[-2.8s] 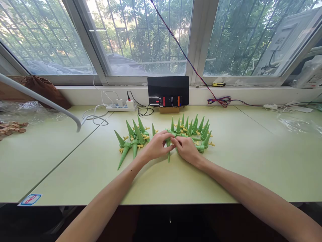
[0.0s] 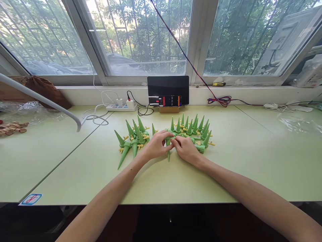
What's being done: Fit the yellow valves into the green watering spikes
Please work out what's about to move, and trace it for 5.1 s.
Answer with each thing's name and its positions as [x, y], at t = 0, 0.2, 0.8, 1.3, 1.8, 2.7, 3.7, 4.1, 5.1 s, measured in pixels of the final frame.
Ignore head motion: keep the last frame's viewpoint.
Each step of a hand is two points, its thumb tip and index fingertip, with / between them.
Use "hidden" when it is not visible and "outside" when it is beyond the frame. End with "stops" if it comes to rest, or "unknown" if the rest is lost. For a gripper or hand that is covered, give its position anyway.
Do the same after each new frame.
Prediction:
green watering spike: [168, 145] [168, 146] [168, 146] [167, 145] [167, 145] [168, 142] [172, 136] [175, 142] [160, 131]
small yellow valve: hidden hidden hidden hidden [172, 139] [172, 137] [167, 138] stops
left hand: [173, 144]/[174, 139] [174, 144]/[174, 139] [174, 145]/[175, 139] [174, 143]/[174, 138] [173, 145]/[174, 138] [175, 140]/[173, 136] [168, 130]/[169, 129] [172, 141]/[175, 137] [161, 134]/[162, 126]
right hand: [172, 140]/[177, 147] [172, 139]/[178, 147] [173, 137]/[179, 147] [173, 140]/[175, 146] [172, 138]/[179, 147] [173, 136]/[175, 144] [171, 142]/[168, 141] [177, 135]/[174, 137] [170, 146]/[167, 147]

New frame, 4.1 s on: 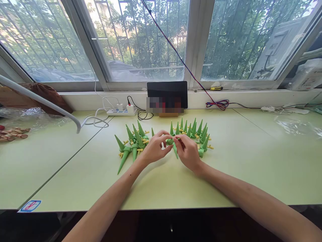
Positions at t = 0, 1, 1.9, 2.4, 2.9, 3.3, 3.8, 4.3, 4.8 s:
green watering spike: [174, 146] [160, 135] stops
left hand: [172, 145]/[174, 141] [161, 138]/[162, 130] [163, 139]/[162, 127] [169, 141]/[170, 138] [179, 155]/[181, 155] [161, 140]/[161, 139] [152, 146]/[152, 143] [150, 145]/[150, 144] [153, 143]/[152, 140]
right hand: [176, 139]/[173, 141] [170, 150]/[167, 151] [172, 153]/[172, 150] [173, 152]/[171, 150] [174, 156]/[170, 153] [174, 153]/[171, 152] stops

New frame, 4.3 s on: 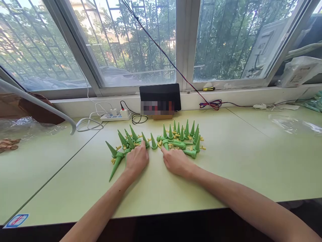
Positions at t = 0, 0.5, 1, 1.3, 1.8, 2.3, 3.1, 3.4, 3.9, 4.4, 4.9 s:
green watering spike: hidden [144, 147] [148, 135] [164, 143] [162, 145] [162, 148] [158, 155] [154, 168] [153, 169] [154, 169] [153, 173]
left hand: [144, 150]/[144, 149] [146, 147]/[146, 145] [150, 144]/[144, 143] [161, 153]/[157, 151] [157, 150]/[158, 154] [154, 149]/[155, 153] [147, 142]/[149, 142] [144, 123]/[145, 125] [143, 134]/[144, 132] [143, 125]/[144, 125] [158, 133]/[160, 137]
right hand: [166, 157]/[164, 156] [166, 156]/[164, 156] [161, 154]/[164, 156] [161, 146]/[162, 151] [160, 152]/[166, 158] [160, 154]/[166, 159] [158, 162]/[163, 164] [155, 173]/[162, 174] [155, 175]/[161, 175] [155, 174]/[161, 175] [156, 177]/[162, 179]

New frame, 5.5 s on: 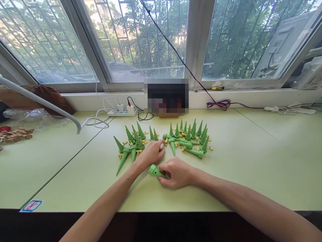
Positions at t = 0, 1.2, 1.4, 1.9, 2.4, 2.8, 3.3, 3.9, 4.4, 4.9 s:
green watering spike: [158, 173] [159, 171] [159, 170] [159, 167] [159, 166] [162, 157] [167, 152] [158, 132] [163, 139] [164, 139]
left hand: [162, 149]/[166, 145] [162, 148]/[165, 147] [163, 148]/[164, 149] [164, 147]/[163, 148] [164, 148]/[164, 148] [164, 142]/[159, 149] [164, 157]/[170, 151] [162, 141]/[152, 143] [166, 145]/[158, 149] [166, 146]/[158, 150]
right hand: [162, 179]/[169, 179] [162, 175]/[169, 175] [161, 174]/[166, 173] [160, 168]/[165, 166] [160, 169]/[166, 166] [164, 161]/[167, 163] [167, 153]/[165, 151] [168, 155]/[162, 148] [168, 156]/[163, 151] [174, 154]/[167, 152]

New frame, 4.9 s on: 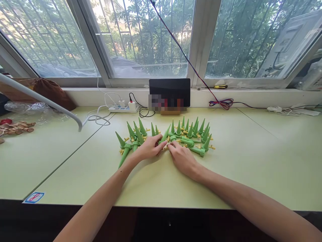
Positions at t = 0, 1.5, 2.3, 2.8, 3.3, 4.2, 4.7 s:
green watering spike: [165, 136] [168, 137] [165, 139] [165, 143] [165, 144] [163, 141] [162, 142]
left hand: [168, 143]/[159, 146] [170, 144]/[162, 148] [169, 148]/[168, 149] [170, 146]/[167, 150] [169, 148]/[163, 152] [165, 138]/[167, 143] [165, 139]/[167, 139]

